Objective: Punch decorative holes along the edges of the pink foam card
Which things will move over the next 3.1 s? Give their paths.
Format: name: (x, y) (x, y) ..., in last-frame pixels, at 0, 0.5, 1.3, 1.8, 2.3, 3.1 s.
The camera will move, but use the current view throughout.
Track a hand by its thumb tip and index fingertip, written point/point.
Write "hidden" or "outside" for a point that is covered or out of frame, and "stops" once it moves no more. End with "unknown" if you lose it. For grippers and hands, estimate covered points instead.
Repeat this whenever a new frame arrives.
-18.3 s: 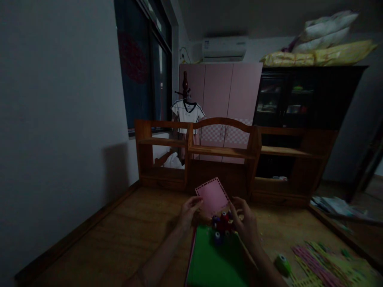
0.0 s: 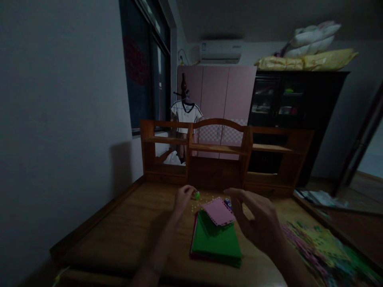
pink foam card: (218, 211) (218, 207) (217, 200) (220, 193) (219, 193) (223, 190)
left hand: (195, 189)/(197, 193) (205, 198)/(207, 198) (209, 198)/(211, 193) stops
right hand: (235, 204)/(226, 195) (225, 196)/(222, 191) (226, 193)/(225, 194) (232, 190)/(231, 190) (228, 192)/(227, 193) (232, 190)/(230, 190)

